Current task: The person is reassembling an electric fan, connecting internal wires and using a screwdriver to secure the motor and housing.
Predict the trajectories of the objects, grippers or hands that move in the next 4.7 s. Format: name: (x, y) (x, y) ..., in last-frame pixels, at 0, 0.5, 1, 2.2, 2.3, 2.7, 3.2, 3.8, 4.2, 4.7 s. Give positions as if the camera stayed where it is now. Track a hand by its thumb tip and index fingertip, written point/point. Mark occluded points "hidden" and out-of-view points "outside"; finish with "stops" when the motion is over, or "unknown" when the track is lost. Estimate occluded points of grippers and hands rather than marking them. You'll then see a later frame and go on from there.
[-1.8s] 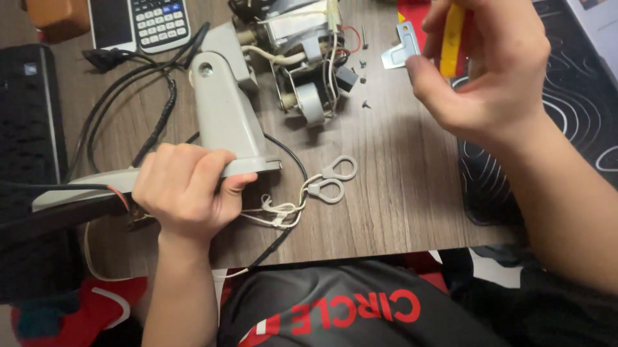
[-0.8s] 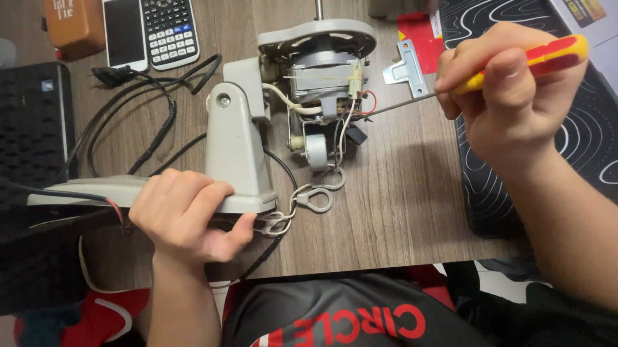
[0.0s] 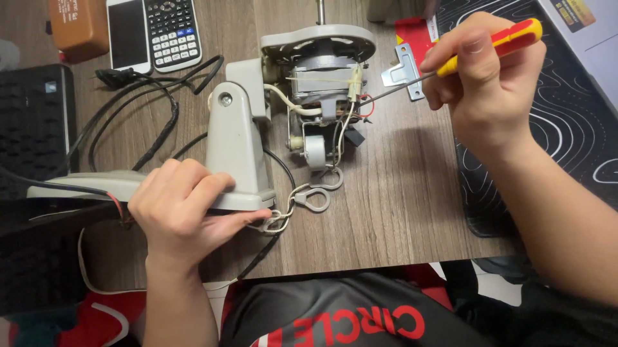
red and yellow screwdriver: (449, 67) (449, 61) (433, 68) (472, 52) (472, 50) (471, 46) (509, 46) (386, 137) (387, 138) (425, 110)
gray fan body with motor: (237, 147) (236, 146) (235, 145) (237, 145) (236, 146) (237, 146) (236, 145) (229, 149) (223, 155) (220, 163)
left hand: (270, 212)/(222, 191) (274, 208)/(222, 191) (274, 205)/(221, 190) (275, 206)/(222, 191) (275, 206)/(221, 191) (275, 205)/(221, 191) (274, 205)/(221, 193) (270, 209)/(214, 199) stops
right hand: (471, 33)/(429, 67) (468, 21)/(428, 64) (460, 28)/(422, 75) (514, 1)/(457, 56) (514, 1)/(458, 54) (512, 1)/(460, 45) (550, 7)/(494, 51) (387, 96)/(369, 116) (390, 101)/(363, 117) (389, 86)/(386, 88)

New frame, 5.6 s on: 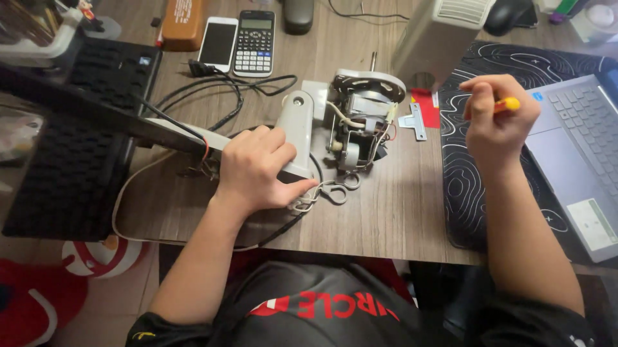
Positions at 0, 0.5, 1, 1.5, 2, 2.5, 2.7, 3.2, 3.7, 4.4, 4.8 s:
red and yellow screwdriver: (497, 107) (492, 110) (477, 88) (470, 88) (492, 115) (464, 116) (465, 105) (407, 139) (397, 139) (407, 135) (410, 132)
black fan base plate: (101, 114) (101, 114) (101, 114) (101, 114) (101, 114) (101, 114) (101, 114) (101, 114) (101, 114) (101, 114) (123, 119)
right hand: (482, 82)/(464, 91) (534, 82)/(482, 87) (483, 77)/(491, 74) (477, 83)/(480, 74) (509, 67)/(490, 79) (477, 73)/(451, 92) (497, 72)/(465, 84) (402, 150)/(400, 141) (392, 147)/(395, 140) (402, 146)/(408, 140) (400, 141)/(411, 136)

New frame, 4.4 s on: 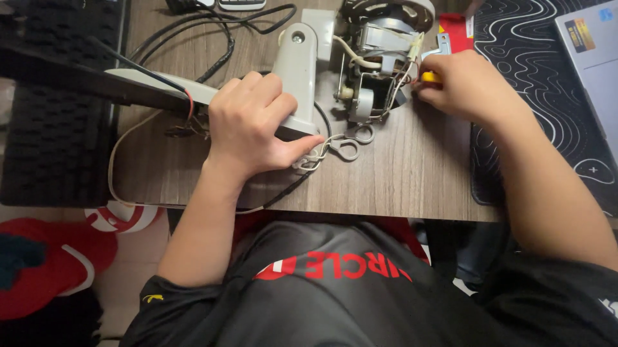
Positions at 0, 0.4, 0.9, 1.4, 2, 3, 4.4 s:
red and yellow screwdriver: (430, 77) (434, 73) (386, 131) (335, 141) (337, 137) outside outside
gray fan body with motor: (295, 77) (293, 77) (287, 82) (286, 77) (294, 85) (311, 72) (338, 71)
black fan base plate: (95, 82) (84, 73) (128, 77) (120, 69) (72, 63) (98, 62) (211, 176)
left hand: (332, 131)/(276, 118) (331, 131)/(276, 119) (321, 137)/(275, 117) (290, 128)/(270, 121) (49, 101)/(40, 91) (132, 138)/(144, 136) (231, 239)/(215, 219)
right hand: (424, 90)/(431, 83) (422, 84)/(435, 78) (357, 127)/(356, 95) (327, 144)/(328, 130) (330, 135)/(337, 129) (355, 16)/(390, 12) (327, 2)/outside

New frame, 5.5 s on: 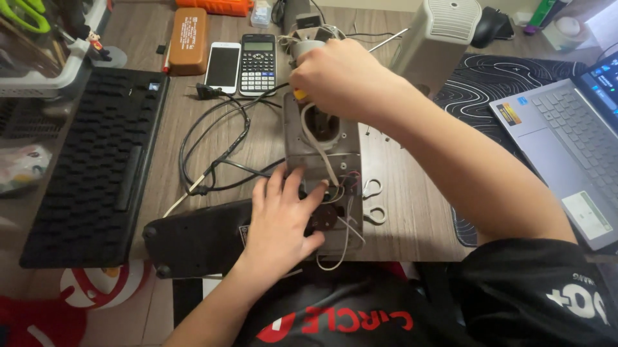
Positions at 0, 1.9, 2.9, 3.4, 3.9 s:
red and yellow screwdriver: (303, 93) hidden hidden outside outside
gray fan body with motor: (323, 135) (347, 127) stops
black fan base plate: (217, 241) (233, 207) stops
gray vented motor cover: (435, 43) (435, 43) (386, 24) (352, 11) (346, 10)
left hand: (319, 236)/(324, 185) (335, 107)/(327, 76) (334, 109)/(326, 82) (333, 109)/(325, 89) (331, 108)/(321, 83)

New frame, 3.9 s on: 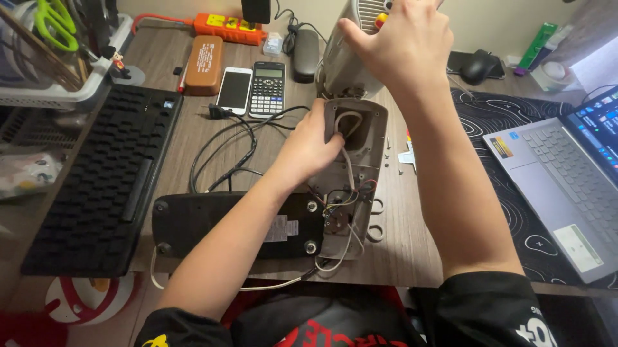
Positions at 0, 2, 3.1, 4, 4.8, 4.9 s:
red and yellow screwdriver: (383, 19) hidden (402, 55) (433, 44) (396, 58) (396, 57)
gray vented motor cover: (355, 50) (388, 35) (374, 47) (383, 31) (367, 43) (368, 43)
left hand: (337, 134)/(328, 111) (358, 152)/(333, 100) (355, 148)/(328, 96) stops
right hand: (343, 21)/(394, 7) outside/(403, 17) (356, 64)/(420, 15) (386, 75)/outside (355, 91)/outside (356, 87)/outside

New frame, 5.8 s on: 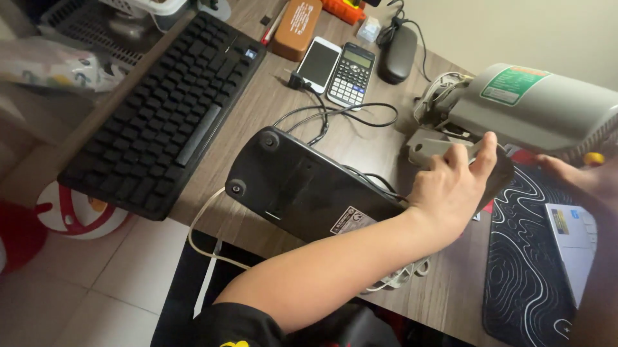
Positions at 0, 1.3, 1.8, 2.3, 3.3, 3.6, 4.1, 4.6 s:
red and yellow screwdriver: (595, 159) (581, 164) (551, 153) hidden hidden hidden hidden hidden
gray fan body with motor: (459, 178) (465, 182) (462, 181) (468, 181) (467, 184) stops
gray vented motor cover: (536, 108) (525, 118) (490, 111) stops
right hand: (534, 153)/(536, 140) (523, 169)/(601, 98) (518, 158)/(555, 97) (512, 124)/(558, 98) (512, 109)/(552, 88) stops

